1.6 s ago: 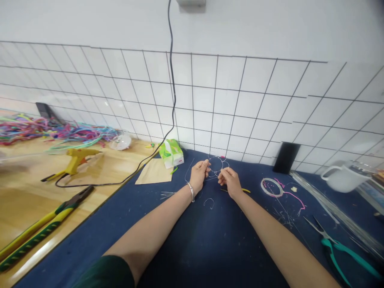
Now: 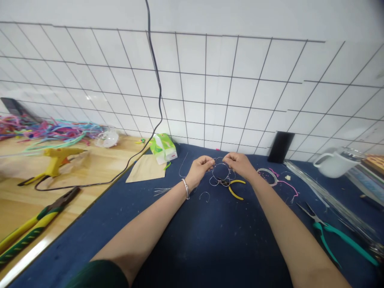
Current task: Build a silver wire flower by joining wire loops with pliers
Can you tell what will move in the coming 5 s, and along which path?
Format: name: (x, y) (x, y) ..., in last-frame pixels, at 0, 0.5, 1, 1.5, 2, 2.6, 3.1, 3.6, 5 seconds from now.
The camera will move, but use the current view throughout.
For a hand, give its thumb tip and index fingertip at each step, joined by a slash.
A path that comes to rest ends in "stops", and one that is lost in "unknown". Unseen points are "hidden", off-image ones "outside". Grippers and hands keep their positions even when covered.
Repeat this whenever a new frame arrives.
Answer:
silver wire flower: (221, 173) (221, 174) (220, 173) (222, 170) (224, 164) (201, 175) (206, 202) (218, 193) (222, 189)
left hand: (214, 162)/(215, 163) (216, 163)/(215, 163) (215, 163)/(215, 165) (216, 165)/(215, 164) (214, 162)/(217, 163) (206, 169)/(207, 170) (210, 195)/(208, 189) (212, 194)/(212, 191) (215, 192)/(210, 179)
right hand: (227, 160)/(225, 163) (225, 161)/(226, 165) (225, 158)/(224, 162) (226, 157)/(225, 159) (233, 150)/(231, 151) (228, 166)/(225, 164) (214, 214)/(211, 200) (233, 193)/(228, 195) (233, 181)/(233, 186)

